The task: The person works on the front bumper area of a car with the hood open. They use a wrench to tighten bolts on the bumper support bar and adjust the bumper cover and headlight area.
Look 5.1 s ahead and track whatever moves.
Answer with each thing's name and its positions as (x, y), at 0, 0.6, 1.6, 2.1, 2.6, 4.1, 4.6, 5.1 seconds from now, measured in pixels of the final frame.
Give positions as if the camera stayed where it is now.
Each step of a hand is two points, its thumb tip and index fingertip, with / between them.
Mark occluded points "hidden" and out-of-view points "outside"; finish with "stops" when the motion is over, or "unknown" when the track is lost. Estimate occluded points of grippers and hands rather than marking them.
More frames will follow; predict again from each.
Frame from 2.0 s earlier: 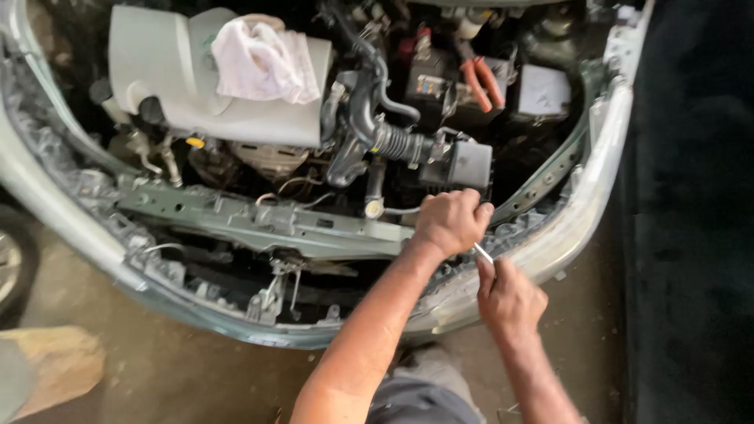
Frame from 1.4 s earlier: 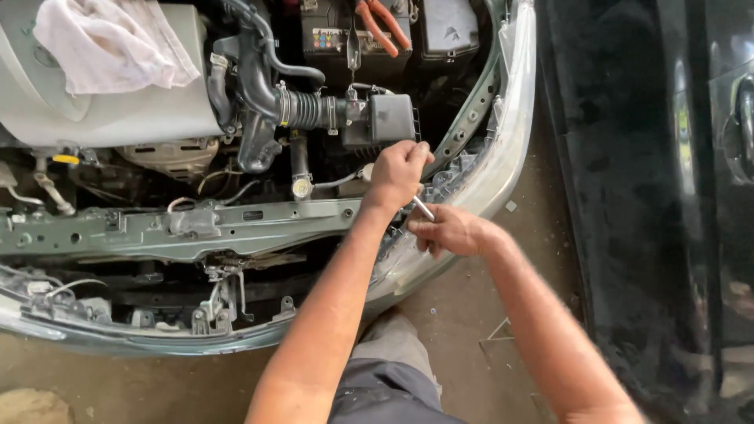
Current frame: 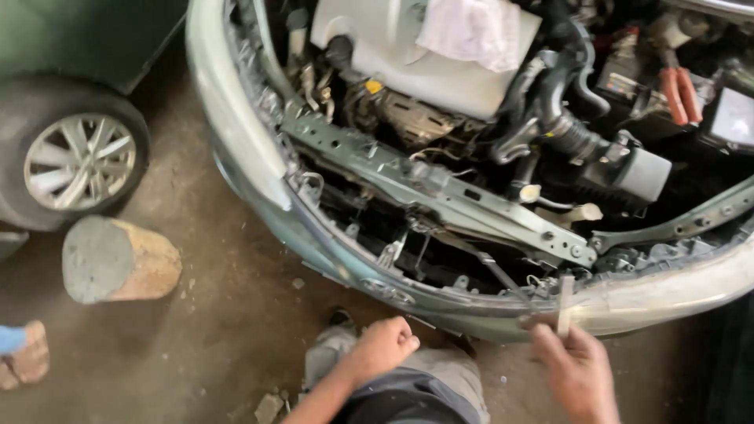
metal T-handle socket wrench: (563, 309) (436, 280) (330, 138) (303, 118) (291, 80) (262, 76) (268, 81) (256, 69)
left hand: (417, 344)/(408, 340) (214, 182)/(226, 189) (282, 115)/(279, 94) (270, 108)/(264, 84) outside (249, 25)/(262, 36) (252, 27)/(267, 38) outside
right hand: (541, 330)/(531, 322) (406, 293)/(406, 288) (276, 110)/(282, 113) (251, 83)/(259, 88) (228, 40)/(248, 50) (218, 37)/(227, 13) (217, 43)/(230, 19) (218, 63)/(227, 65)

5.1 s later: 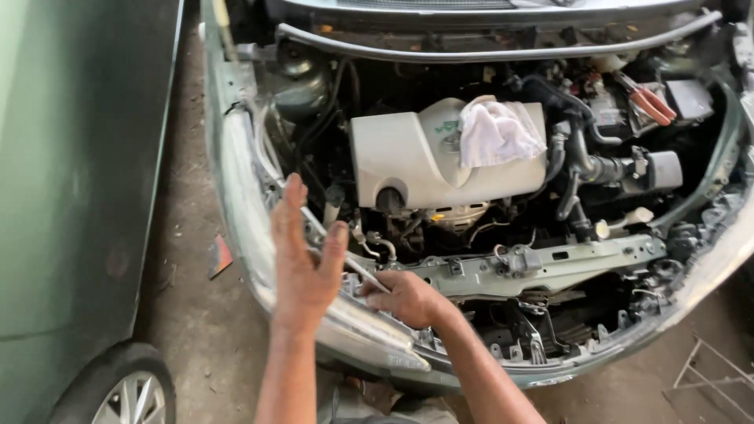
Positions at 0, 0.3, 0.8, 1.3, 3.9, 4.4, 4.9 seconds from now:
metal T-handle socket wrench: (359, 271) (430, 257) (483, 320) (481, 188) (480, 27) stops
small metal bolt: hidden hidden hidden hidden hidden (578, 36) (503, 137)
left hand: (342, 223)/(292, 175) (392, 271)/(376, 240) (471, 320)/(466, 315) (362, 273)/(331, 247) unknown
right hand: (371, 304)/(366, 295) (427, 281)/(416, 269) (506, 334)/(510, 309) (496, 190)/(489, 185) (567, 36)/(571, 35) (571, 44)/(578, 42) (502, 143)/(512, 134)

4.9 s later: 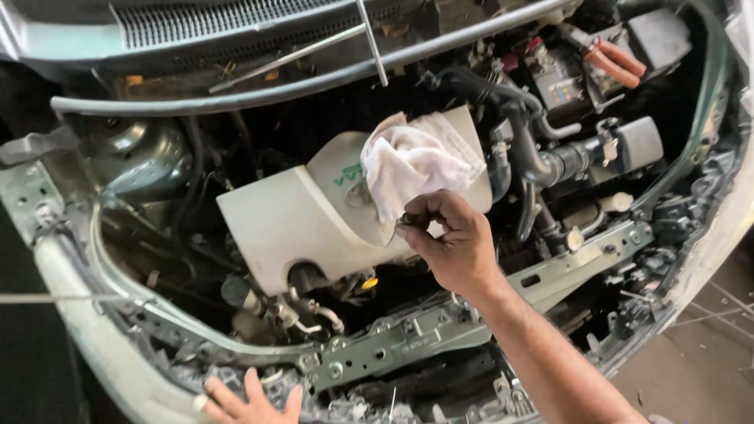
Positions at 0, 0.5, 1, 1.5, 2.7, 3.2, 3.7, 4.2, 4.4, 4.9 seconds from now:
small metal bolt: (403, 220) (393, 360) (366, 390) (342, 392) hidden (404, 416) (403, 399) hidden hidden hidden
left hand: (298, 389)/(250, 371) (306, 399)/(255, 373) outside/(261, 397) outside/(267, 404) outside outside/(397, 419) (401, 391)/(405, 390) (392, 374)/(361, 393) (373, 374)/(345, 394) (363, 349)/(353, 349)
right hand: (404, 228)/(414, 214) (397, 358)/(397, 347) (368, 393)/(372, 380) (339, 395)/(353, 393) (363, 402)/(361, 403) (414, 403)/(412, 411) (407, 412)/(393, 406) (343, 408)/(331, 407) (340, 392)/(329, 394) (345, 375)/(345, 375)

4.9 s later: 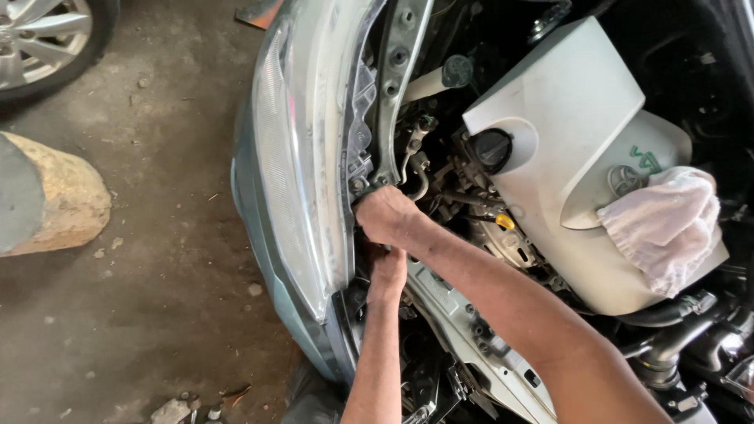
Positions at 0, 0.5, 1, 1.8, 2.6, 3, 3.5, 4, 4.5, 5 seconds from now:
left hand: (404, 232)/(379, 221) (403, 231)/(367, 226) (406, 237)/(377, 225) (414, 248)/(373, 232) (411, 241)/(371, 228) (408, 235)/(390, 223) stops

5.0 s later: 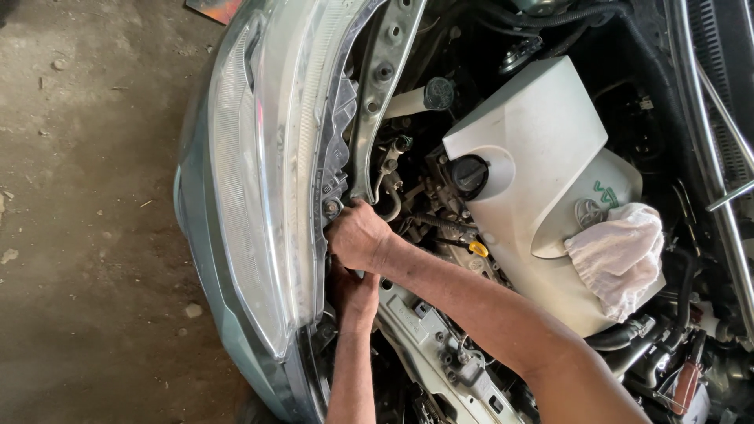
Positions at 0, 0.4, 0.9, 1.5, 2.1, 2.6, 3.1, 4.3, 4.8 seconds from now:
left hand: (381, 256)/(351, 238) (391, 270)/(348, 255) (366, 262)/(341, 224) (354, 122)/(275, 31) (351, 122)/(276, 32) (351, 121)/(276, 32) (350, 121)/(275, 33) stops
right hand: (347, 248)/(348, 246) (342, 244)/(346, 245) (338, 247)/(339, 242) (333, 247)/(336, 243) (335, 251)/(339, 246) (336, 249)/(342, 245) (334, 250)/(336, 244) (337, 251)/(338, 246) (331, 246)/(336, 244)

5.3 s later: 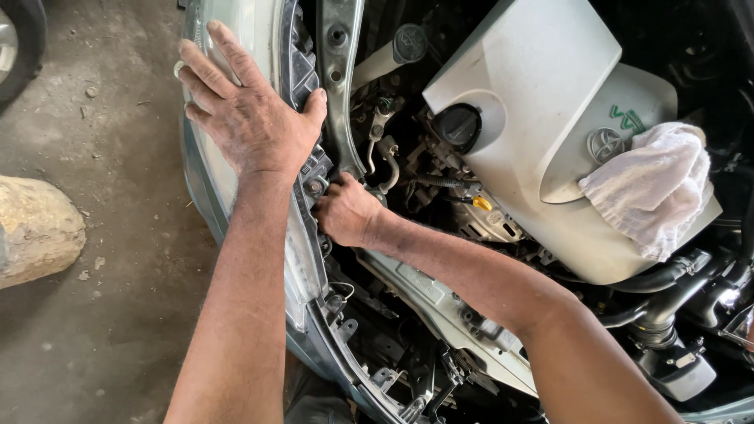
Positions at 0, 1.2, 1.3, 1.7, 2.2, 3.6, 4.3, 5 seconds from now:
left hand: (314, 95)/(210, 29) (314, 93)/(208, 28) (314, 93)/(208, 28) (314, 92)/(207, 26) (313, 93)/(209, 27) (313, 93)/(203, 24) (316, 96)/(208, 24) (325, 113)/(217, 25)
right hand: (337, 223)/(338, 219) (336, 223)/(336, 220) (336, 222)/(331, 217) (335, 225)/(327, 218) (332, 222)/(325, 216) (333, 226)/(329, 219) (329, 224)/(324, 217) (368, 242)/(368, 235)

